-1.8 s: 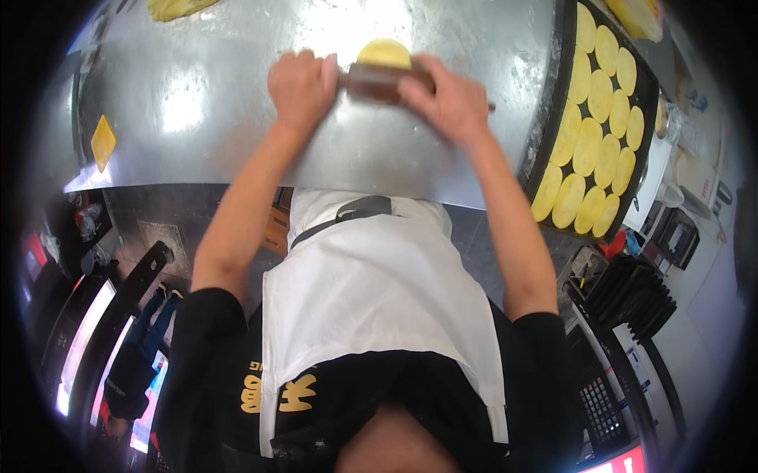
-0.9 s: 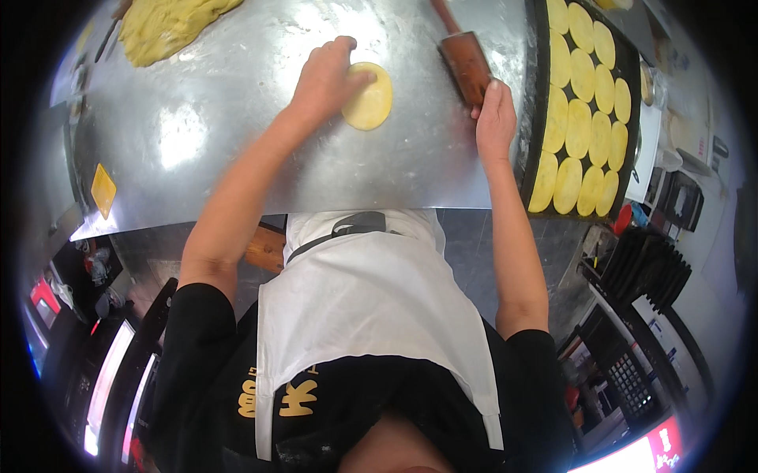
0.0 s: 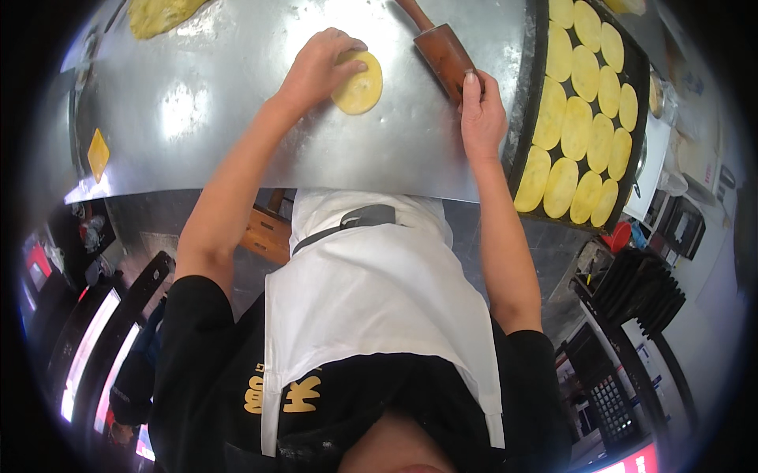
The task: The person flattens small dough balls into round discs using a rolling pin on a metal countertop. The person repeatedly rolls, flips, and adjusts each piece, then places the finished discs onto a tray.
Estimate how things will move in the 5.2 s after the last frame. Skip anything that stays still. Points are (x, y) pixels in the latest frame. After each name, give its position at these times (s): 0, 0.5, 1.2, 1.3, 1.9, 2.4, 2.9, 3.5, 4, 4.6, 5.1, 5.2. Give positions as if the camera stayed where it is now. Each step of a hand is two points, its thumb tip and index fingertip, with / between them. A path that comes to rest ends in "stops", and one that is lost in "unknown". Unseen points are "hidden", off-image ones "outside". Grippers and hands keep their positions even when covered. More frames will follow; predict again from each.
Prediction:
wooden rolling pin: (448, 63) (442, 66) (353, 53) (364, 98) (375, 92) (461, 75) (344, 100) (356, 75) (441, 50) (452, 48) (388, 87) (391, 84)
flattened yellow dough disc: (355, 82) (353, 83) (354, 78) (354, 78) (354, 78) (350, 91) (328, 73) (328, 73) (328, 73) (346, 94) (342, 100) (340, 98)
left hand: (360, 69)/(359, 46) (416, 92)/(369, 39) (301, 46)/(288, 71) (311, 88)/(301, 108) (314, 67)/(311, 80) (343, 83)/(329, 81) (294, 62)/(284, 75) (304, 52)/(291, 76) (328, 38)/(313, 28) (357, 122)/(358, 101) (319, 85)/(305, 60) (326, 81)/(309, 58)
right hand: (465, 76)/(471, 77) (437, 96)/(476, 73) (373, 41)/(385, 26) (376, 97)/(389, 63) (398, 74)/(420, 56) (460, 93)/(487, 86) (358, 113)/(380, 89) (383, 62)/(398, 44) (480, 48)/(471, 56) (470, 62)/(472, 65) (385, 110)/(397, 91) (392, 108)/(402, 93)

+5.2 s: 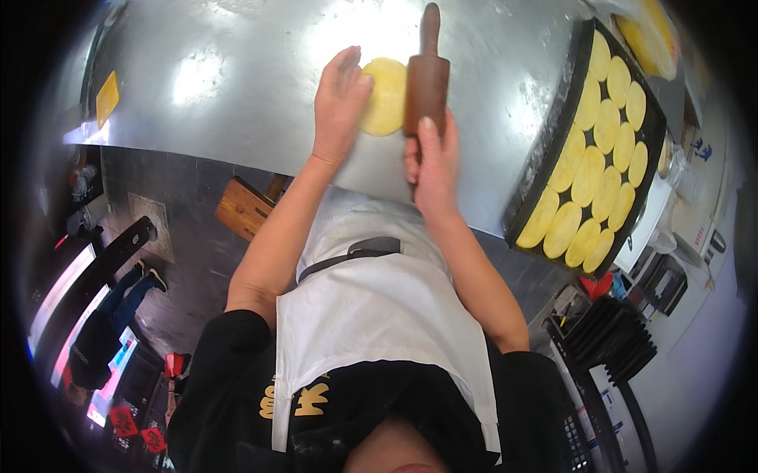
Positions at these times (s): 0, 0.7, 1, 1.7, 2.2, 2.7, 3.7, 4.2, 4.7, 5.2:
wooden rolling pin: (426, 95) (475, 93) (477, 91) (383, 58) (386, 100) (488, 101) (484, 100) (425, 105) (477, 104) (396, 114)
left hand: (366, 76)/(352, 49) (382, 65)/(377, 49) (436, 98)/(405, 39) (325, 40)/(308, 64) (333, 77)/(315, 96) (395, 68)/(386, 44) (383, 144)/(409, 107) (356, 90)/(342, 61) (437, 111)/(402, 54) (320, 78)/(316, 79)
right hand: (426, 118)/(433, 106) (468, 114)/(499, 95) (467, 112)/(498, 97) (404, 39)/(414, 30) (400, 107)/(417, 73) (511, 117)/(509, 114) (505, 116)/(502, 115) (420, 130)/(430, 118) (467, 129)/(502, 110) (417, 135)/(428, 89)

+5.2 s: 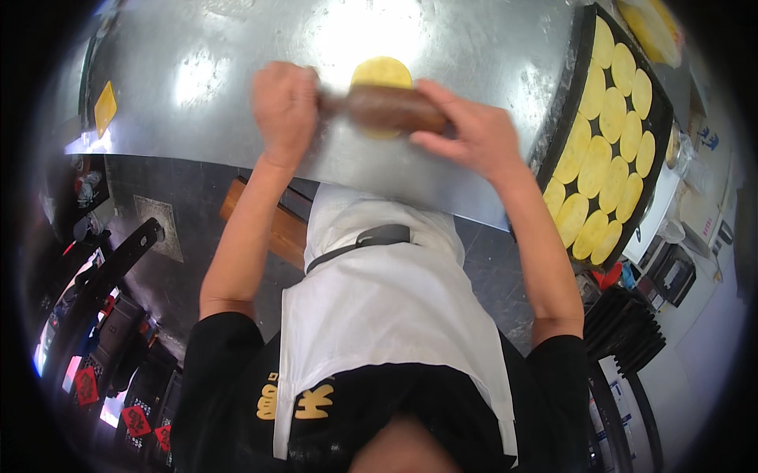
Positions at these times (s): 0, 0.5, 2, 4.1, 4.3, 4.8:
wooden rolling pin: (394, 109) (387, 119) (435, 78) (429, 84) (470, 79) (470, 62)
flattened yellow dough disc: (381, 95) (381, 95) (381, 95) (381, 95) (372, 83) (365, 80)
left hand: (315, 76)/(311, 77) (338, 99)/(324, 123) (263, 62)/(255, 54) (340, 47)/(329, 25) (374, 55)/(375, 36) (424, 96)/(388, 35)
right hand: (416, 129)/(426, 81) (403, 113)/(414, 80) (435, 106)/(467, 79) (427, 104)/(442, 98) (473, 96)/(489, 86) (460, 83)/(493, 73)

